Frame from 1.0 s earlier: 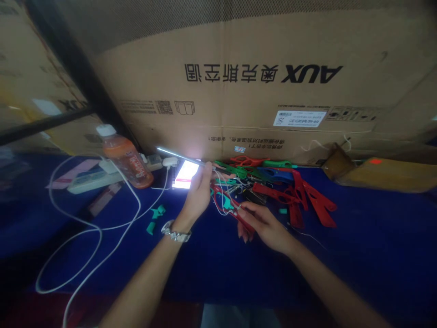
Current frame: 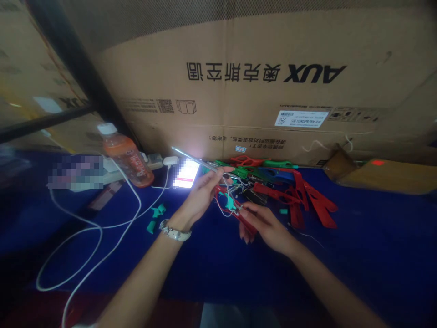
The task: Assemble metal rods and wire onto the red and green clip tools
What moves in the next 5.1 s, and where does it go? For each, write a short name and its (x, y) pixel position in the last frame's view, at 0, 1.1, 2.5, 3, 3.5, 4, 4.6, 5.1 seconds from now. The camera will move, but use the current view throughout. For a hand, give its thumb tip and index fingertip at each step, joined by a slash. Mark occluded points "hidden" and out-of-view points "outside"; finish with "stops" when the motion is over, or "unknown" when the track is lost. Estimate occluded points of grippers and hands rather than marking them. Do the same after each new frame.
silver metal tube with wires: (197, 159) (207, 174) (216, 176) (213, 172) (215, 173) (228, 177) (246, 176) (237, 177)
red plastic tool shell with green trigger: (236, 210) (234, 204) (238, 212) (235, 213) (234, 214) (234, 214) (238, 218) (235, 220)
left hand: (225, 169)/(232, 169) (219, 171)/(229, 180) (229, 180)/(235, 187) (218, 171)/(226, 176) (224, 176)/(220, 182) (231, 181)/(228, 190) (235, 189)/(235, 187) (233, 198)/(233, 193)
right hand: (240, 209)/(240, 222) (242, 209)/(242, 219) (228, 193)/(225, 192) (228, 194)/(227, 193) (228, 195)/(226, 195) (223, 198)/(227, 200) (230, 197)/(235, 202) (229, 206)/(236, 204)

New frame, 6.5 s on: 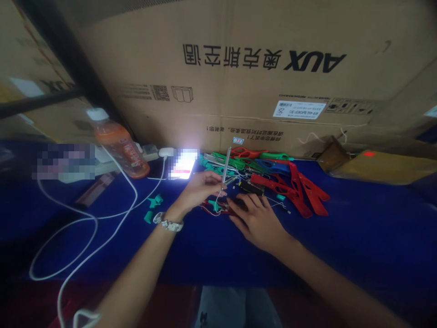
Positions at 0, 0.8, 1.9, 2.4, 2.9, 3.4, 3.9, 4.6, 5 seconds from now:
silver metal tube with wires: (226, 169) (209, 171) (208, 171) (208, 172) (198, 186) (198, 194) (204, 194) stops
red plastic tool shell with green trigger: (222, 209) (229, 200) (230, 198) (225, 201) (225, 201) (225, 201) (225, 201) (225, 201) (239, 203)
left hand: (227, 186)/(221, 181) (221, 180)/(213, 177) (221, 182)/(214, 179) (219, 181)/(212, 176) (203, 186)/(199, 198) (206, 196)/(214, 194) (206, 195)/(214, 194) (215, 203)/(222, 191) (226, 205)/(231, 192)
right hand: (232, 217)/(227, 200) (239, 208)/(237, 192) (229, 198)/(230, 202) (230, 187)/(228, 188) (214, 192)/(215, 194) (216, 195)/(215, 191) (224, 197)/(227, 199) (237, 193)/(232, 193) (245, 206)/(243, 204)

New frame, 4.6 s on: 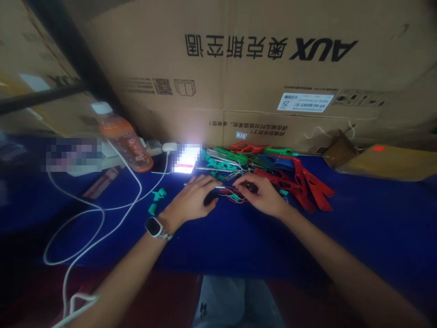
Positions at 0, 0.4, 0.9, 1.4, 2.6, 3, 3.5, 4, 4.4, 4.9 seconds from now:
red plastic tool shell with green trigger: (233, 195) (240, 195) (246, 196) stops
left hand: (217, 197)/(224, 186) (228, 199)/(233, 187) (239, 198)/(240, 199) (239, 193)/(240, 195) (238, 192)/(237, 195) (237, 191)/(235, 193) (234, 189)/(235, 185) (235, 199)/(237, 199) (237, 196)/(235, 194) (239, 195)/(237, 195)
right hand: (239, 187)/(234, 187) (247, 201)/(244, 198) (244, 197)/(242, 196) (243, 200)/(243, 199) (241, 202)/(241, 197) (243, 198)/(242, 196) (246, 198)/(239, 196) (248, 201)/(239, 196) (247, 199)/(240, 196) (247, 197)/(240, 196)

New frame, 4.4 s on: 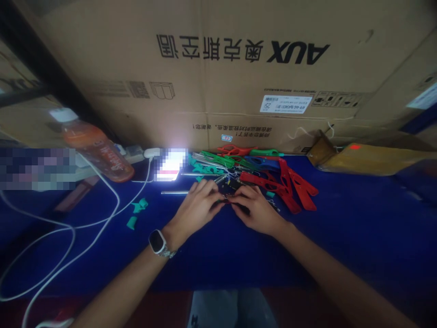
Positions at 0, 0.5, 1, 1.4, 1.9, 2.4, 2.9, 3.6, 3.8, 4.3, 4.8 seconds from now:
red plastic tool shell with green trigger: (228, 200) (228, 202) (229, 204) (218, 204) (209, 202) (214, 200) (221, 198) stops
left hand: (223, 202)/(222, 200) (225, 201)/(224, 200) (223, 204)/(228, 205) (207, 208)/(205, 199) (197, 198)/(206, 196) (198, 195)/(204, 195) (201, 193)/(207, 192) (201, 194)/(208, 191) (206, 196)/(211, 191) (209, 189)/(208, 194) (211, 190)/(214, 185)
right hand: (234, 205)/(226, 203) (234, 203)/(227, 202) (236, 206)/(231, 207) (233, 208)/(231, 206) (213, 205)/(218, 207) (217, 194)/(220, 198) (221, 192)/(222, 197) (225, 192)/(226, 198) (224, 192)/(225, 198) (223, 192)/(224, 197) (219, 190)/(215, 191)

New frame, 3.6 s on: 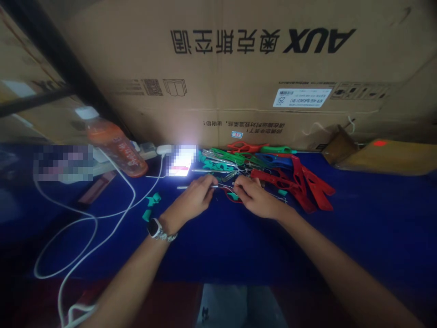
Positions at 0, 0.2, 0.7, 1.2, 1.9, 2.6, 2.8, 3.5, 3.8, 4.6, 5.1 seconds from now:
red plastic tool shell with green trigger: (231, 195) (231, 195) (231, 195) (231, 195) (231, 195) (231, 195) (231, 195) (237, 195) stops
left hand: (211, 189)/(219, 187) (217, 192)/(221, 187) (219, 185)/(218, 190) (222, 186)/(224, 181) (222, 190)/(224, 192) (223, 195)/(225, 193) (227, 192)/(226, 191) (228, 195)/(229, 193) (230, 194)/(227, 197) (228, 195)/(227, 193) (223, 192)/(227, 190)
right hand: (236, 188)/(237, 194) (234, 188)/(236, 195) (234, 188)/(235, 193) (230, 186)/(226, 187) (236, 190)/(232, 191) (233, 190)/(227, 189) (234, 189)/(231, 184) (235, 194)/(232, 197) (236, 196)/(233, 186) (240, 193)/(236, 200) (235, 188)/(235, 193)

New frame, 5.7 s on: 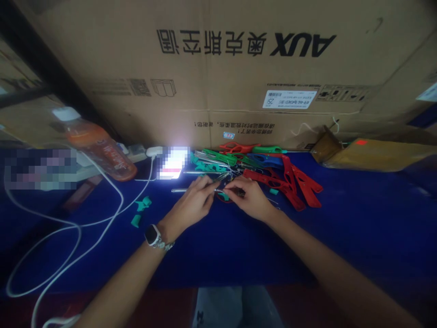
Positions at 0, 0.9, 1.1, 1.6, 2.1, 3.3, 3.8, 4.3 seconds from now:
left hand: (213, 193)/(225, 185) (215, 193)/(230, 183) (217, 193)/(231, 185) (221, 194)/(226, 190) (218, 190)/(219, 192) (214, 195)/(222, 189) (218, 194)/(226, 190) (220, 190)/(224, 192)
right hand: (225, 191)/(224, 194) (225, 189)/(225, 195) (223, 190)/(225, 196) (244, 183)/(239, 179) (230, 200)/(230, 191) (227, 196)/(221, 187) (227, 192)/(220, 192) (228, 190)/(220, 189)

